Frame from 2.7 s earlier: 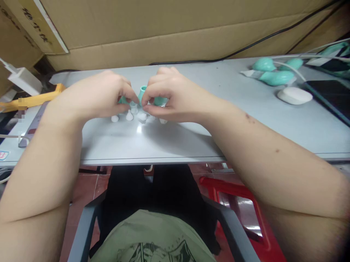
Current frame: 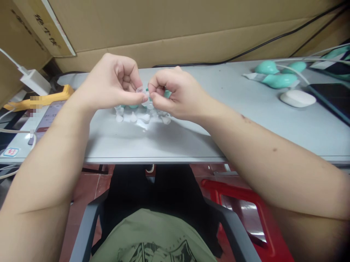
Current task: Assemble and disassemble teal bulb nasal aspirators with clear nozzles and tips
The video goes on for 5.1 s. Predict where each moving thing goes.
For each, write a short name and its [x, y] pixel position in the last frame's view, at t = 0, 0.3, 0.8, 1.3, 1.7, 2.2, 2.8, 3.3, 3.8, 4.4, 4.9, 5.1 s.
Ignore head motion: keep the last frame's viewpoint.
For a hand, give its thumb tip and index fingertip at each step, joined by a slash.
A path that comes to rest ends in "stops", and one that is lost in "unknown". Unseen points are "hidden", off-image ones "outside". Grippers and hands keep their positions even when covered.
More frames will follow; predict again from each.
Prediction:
clear plastic nozzle: [142, 92] [141, 92] [140, 90] [129, 96] [132, 105] [132, 110] [132, 118] stops
white silicone tip: [133, 118] [133, 118] [133, 118] [133, 118] [133, 118] [133, 118] [134, 93] [138, 88] [145, 81] [142, 69] [143, 73] [143, 72]
left hand: [149, 104]/[138, 93] [147, 106]/[136, 91] [144, 95]/[133, 85] [132, 101]/[127, 97] [126, 108]/[128, 108] [126, 109]/[129, 111] [136, 93]/[129, 89] [140, 89]/[144, 83] [143, 87]/[140, 93] [143, 80]/[139, 83] [142, 82]/[137, 88] [140, 80]/[135, 87]
right hand: [155, 96]/[154, 98] [153, 96]/[152, 98] [149, 86]/[153, 93] [149, 94]/[145, 98] [141, 103]/[142, 109] [144, 96]/[142, 105] [146, 96]/[137, 97] [142, 87]/[138, 89] [128, 90]/[130, 90] [123, 93]/[132, 90] [134, 79]/[146, 73] [112, 99]/[125, 77]

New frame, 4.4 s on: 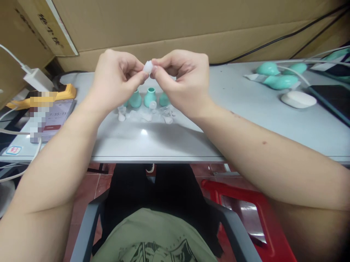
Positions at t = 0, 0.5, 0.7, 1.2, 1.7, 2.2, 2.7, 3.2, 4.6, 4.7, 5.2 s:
white silicone tip: [148, 68] [149, 73] [149, 72] [148, 70] [148, 68] [134, 99] [134, 118] [117, 125] stops
white silicone tip: [121, 117] [121, 117] [121, 117] [121, 117] [121, 117] [121, 117] [122, 117] [122, 117] [139, 91] [140, 92] [139, 79]
left hand: [148, 80]/[144, 82] [147, 82]/[141, 87] [145, 79]/[139, 86] [143, 76]/[143, 84] [143, 76]/[141, 83] [130, 102]/[125, 101] [125, 119]/[128, 118] [120, 116]/[118, 110] [136, 97]/[134, 92] [134, 97]/[134, 91] [139, 88]/[134, 79]
right hand: [128, 93]/[136, 89] [140, 78]/[151, 72] [119, 98]/[131, 77] [108, 88]/[120, 61] [127, 92]/[134, 73] [148, 110]/[143, 116] [124, 132]/[124, 124] [141, 115]/[143, 120] [137, 92]/[140, 91] [137, 92]/[141, 93] [140, 79]/[142, 81]

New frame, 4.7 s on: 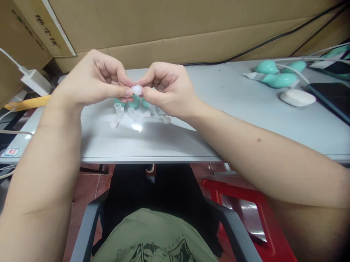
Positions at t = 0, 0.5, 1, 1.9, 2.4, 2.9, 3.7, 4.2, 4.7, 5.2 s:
white silicone tip: [137, 90] [136, 77] [138, 72] [138, 74] [137, 74] [136, 73] [124, 100] [126, 121] [122, 116] [122, 116]
left hand: [131, 96]/[131, 90] [137, 87]/[131, 78] [138, 80]/[134, 75] [167, 90]/[163, 56] [152, 87]/[135, 77] [147, 87]/[135, 77] [124, 104]/[123, 102] [114, 119]/[121, 120] [115, 118]/[115, 107] [110, 113]/[114, 109]
right hand: [134, 90]/[138, 91] [138, 78]/[139, 79] [134, 78]/[140, 72] [142, 64]/[149, 72] [135, 77]/[145, 75] [135, 72]/[140, 73] [144, 92]/[140, 94] [109, 110]/[116, 112] [132, 108]/[131, 117] [127, 127]/[131, 136]

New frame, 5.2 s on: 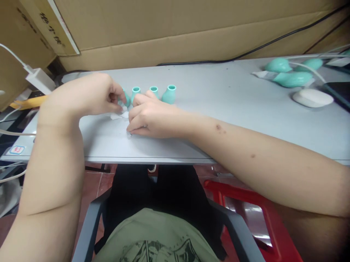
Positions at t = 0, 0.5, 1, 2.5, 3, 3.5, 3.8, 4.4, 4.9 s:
clear plastic nozzle: [123, 106] [125, 104] [81, 148] hidden [117, 133] [124, 128] [127, 130] [130, 140] [132, 144]
left hand: [113, 112]/[117, 108] [118, 104]/[120, 105] [91, 152]/[84, 134] unknown
right hand: [130, 127]/[134, 135] [129, 137]/[112, 142] [118, 142]/[115, 146] [98, 136]/[116, 137] [119, 147]/[122, 132] [128, 140]/[127, 131] [133, 133]/[131, 134] [140, 139]/[140, 146] [136, 145]/[141, 153]

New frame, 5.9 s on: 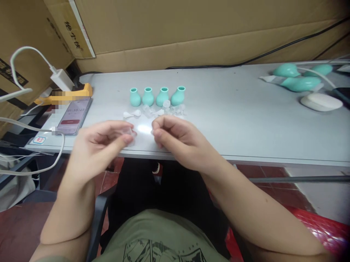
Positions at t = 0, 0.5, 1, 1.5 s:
clear plastic nozzle: [130, 136] [125, 100] stops
left hand: [135, 133]/[135, 123] [125, 103]/[118, 87] [67, 126]/[70, 112] [69, 126]/[73, 116]
right hand: [148, 135]/[157, 139] [157, 118]/[150, 125] [156, 133]/[153, 135] [157, 135]/[153, 136]

